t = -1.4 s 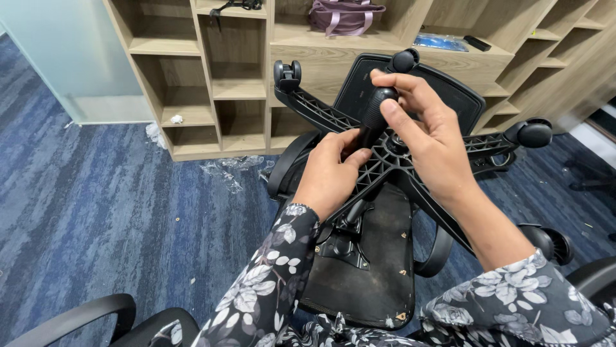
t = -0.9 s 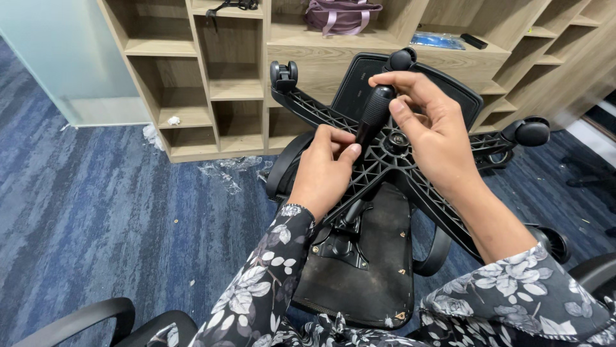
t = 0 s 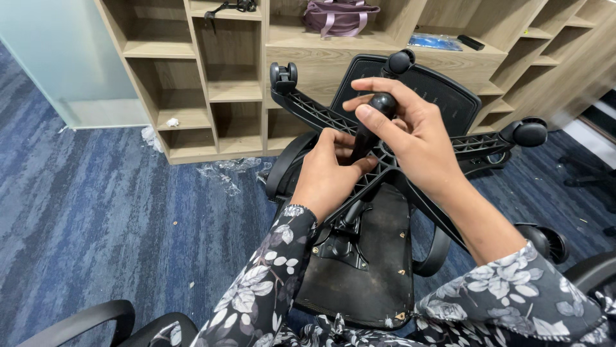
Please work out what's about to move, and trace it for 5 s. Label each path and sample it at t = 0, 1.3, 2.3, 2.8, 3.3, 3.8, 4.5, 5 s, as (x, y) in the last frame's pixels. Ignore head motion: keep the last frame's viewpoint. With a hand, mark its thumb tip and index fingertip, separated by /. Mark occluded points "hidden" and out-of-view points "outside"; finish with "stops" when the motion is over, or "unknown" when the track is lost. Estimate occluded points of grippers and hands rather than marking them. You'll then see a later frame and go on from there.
black screwdriver: (371, 127) (357, 120) (355, 118) (359, 122) (362, 118) (357, 116) (354, 119) (364, 117)
left hand: (372, 162)/(350, 148) (348, 152)/(352, 142) (343, 150)/(344, 128) (362, 161)/(356, 144) (345, 147)/(346, 138) (355, 155)/(338, 147) (357, 158)/(347, 137) (345, 154)/(349, 134)
right hand: (362, 113)/(355, 88) (362, 106)/(361, 83) (370, 108)/(362, 77) (360, 119)/(358, 80) (381, 111)/(375, 79) (354, 110)/(357, 72) (360, 116)/(354, 75) (361, 106)/(364, 72)

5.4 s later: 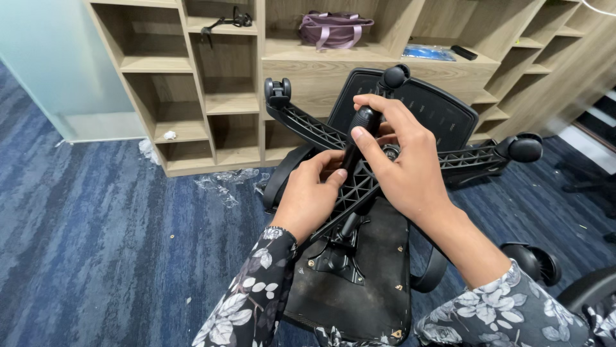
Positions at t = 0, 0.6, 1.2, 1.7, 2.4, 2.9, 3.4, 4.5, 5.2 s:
black screwdriver: (359, 135) (344, 135) (347, 136) (343, 138) (347, 135) (348, 133) (340, 134) (342, 135) (353, 128)
left hand: (344, 171)/(345, 155) (345, 174)/(338, 154) (348, 173)/(338, 159) (353, 174)/(333, 161) (351, 167)/(337, 155) (340, 163)/(341, 141) (347, 168)/(337, 163) (350, 173)/(330, 158) (341, 163)/(340, 148)
right hand: (359, 134)/(358, 99) (358, 140)/(346, 100) (349, 145)/(349, 100) (341, 138)/(344, 105) (355, 135)/(350, 101) (349, 130)/(345, 104) (342, 138)/(337, 104) (334, 139)/(341, 103) (365, 121)/(358, 87)

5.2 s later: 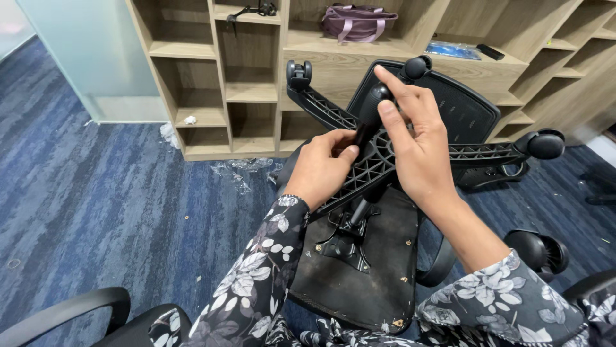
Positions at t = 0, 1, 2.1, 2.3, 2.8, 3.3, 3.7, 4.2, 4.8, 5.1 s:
black screwdriver: (371, 115) (367, 116) (366, 123) (365, 121) (372, 118) (371, 118) (366, 121) (368, 122) (370, 127) (368, 130)
left hand: (356, 150)/(356, 135) (355, 153)/(353, 130) (357, 157)/(358, 138) (361, 158)/(358, 142) (359, 149)/(354, 142) (355, 159)/(351, 137) (360, 160)/(350, 148) (359, 157)/(360, 141) (366, 164)/(355, 153) (369, 165)/(350, 154)
right hand: (384, 106)/(379, 71) (370, 118)/(375, 77) (382, 110)/(381, 87) (380, 117)/(377, 85) (379, 115)/(378, 83) (383, 113)/(382, 81) (380, 106)/(377, 81) (373, 103)/(375, 81) (385, 95)/(370, 95) (371, 101)/(368, 100)

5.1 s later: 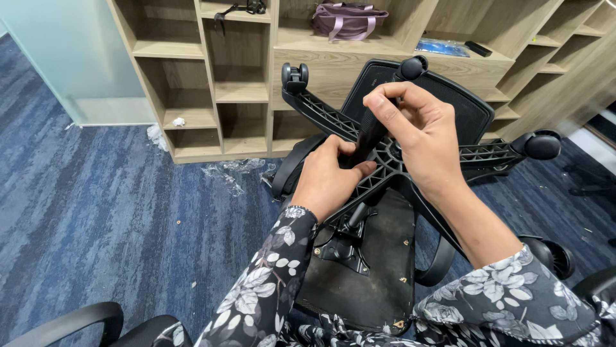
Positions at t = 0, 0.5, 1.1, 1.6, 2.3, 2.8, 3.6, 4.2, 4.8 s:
black screwdriver: (371, 132) (374, 125) (378, 133) (371, 124) (364, 122) (368, 120) (372, 119) (372, 116) (375, 120)
left hand: (371, 167)/(352, 156) (362, 168)/(359, 148) (370, 176)/(353, 162) (355, 166)/(353, 149) (362, 167)/(338, 159) (352, 161)/(353, 144) (358, 156)/(358, 135) (356, 155)/(350, 145) (353, 153)/(356, 141)
right hand: (375, 103)/(372, 102) (395, 106)/(380, 86) (374, 122)/(377, 105) (384, 118)/(388, 73) (386, 119)/(382, 81) (375, 117)/(381, 84) (384, 116)/(393, 89) (388, 115)/(387, 85) (390, 108)/(383, 76)

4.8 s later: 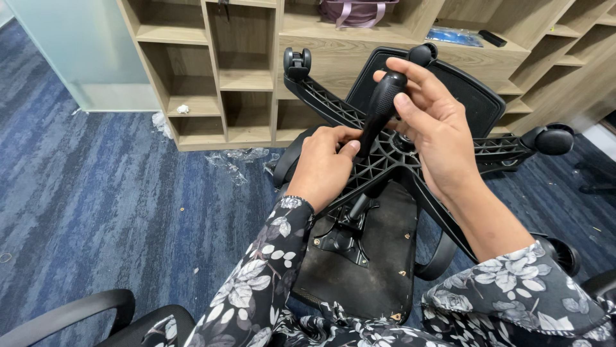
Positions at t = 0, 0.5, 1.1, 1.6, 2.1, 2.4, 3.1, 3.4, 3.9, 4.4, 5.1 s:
left hand: (357, 145)/(360, 132) (358, 145)/(357, 133) (365, 155)/(354, 142) (365, 154)/(358, 139) (355, 147)/(361, 123) (365, 155)/(356, 136) (357, 157)/(357, 130) stops
right hand: (397, 97)/(390, 62) (398, 96)/(394, 67) (392, 105)/(395, 65) (393, 107)/(393, 62) (398, 101)/(403, 65) (385, 109)/(391, 68) (397, 97)/(389, 65) (397, 98)/(391, 69) (386, 101)/(389, 73) (403, 96)/(417, 77) (406, 99)/(393, 75)

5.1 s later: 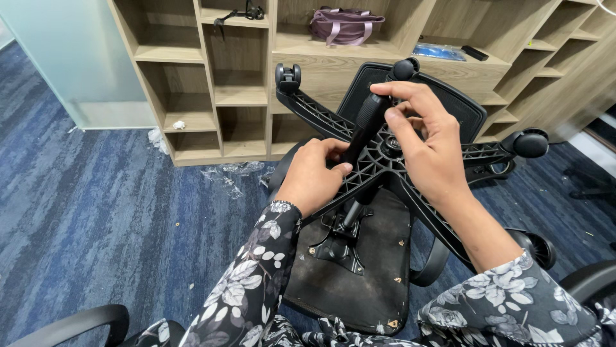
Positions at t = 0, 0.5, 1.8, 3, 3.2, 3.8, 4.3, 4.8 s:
left hand: (350, 168)/(345, 147) (349, 167)/(345, 148) (351, 169)/(349, 146) (340, 160)/(349, 139) (342, 161)/(348, 141) (347, 162)/(353, 138) (353, 169)/(347, 153) (365, 176)/(335, 158)
right hand: (389, 114)/(377, 92) (384, 112)/(387, 91) (376, 120)/(386, 91) (374, 115)/(368, 88) (375, 113)/(368, 86) (378, 114)/(374, 88) (382, 124)/(369, 88) (371, 120)/(386, 98)

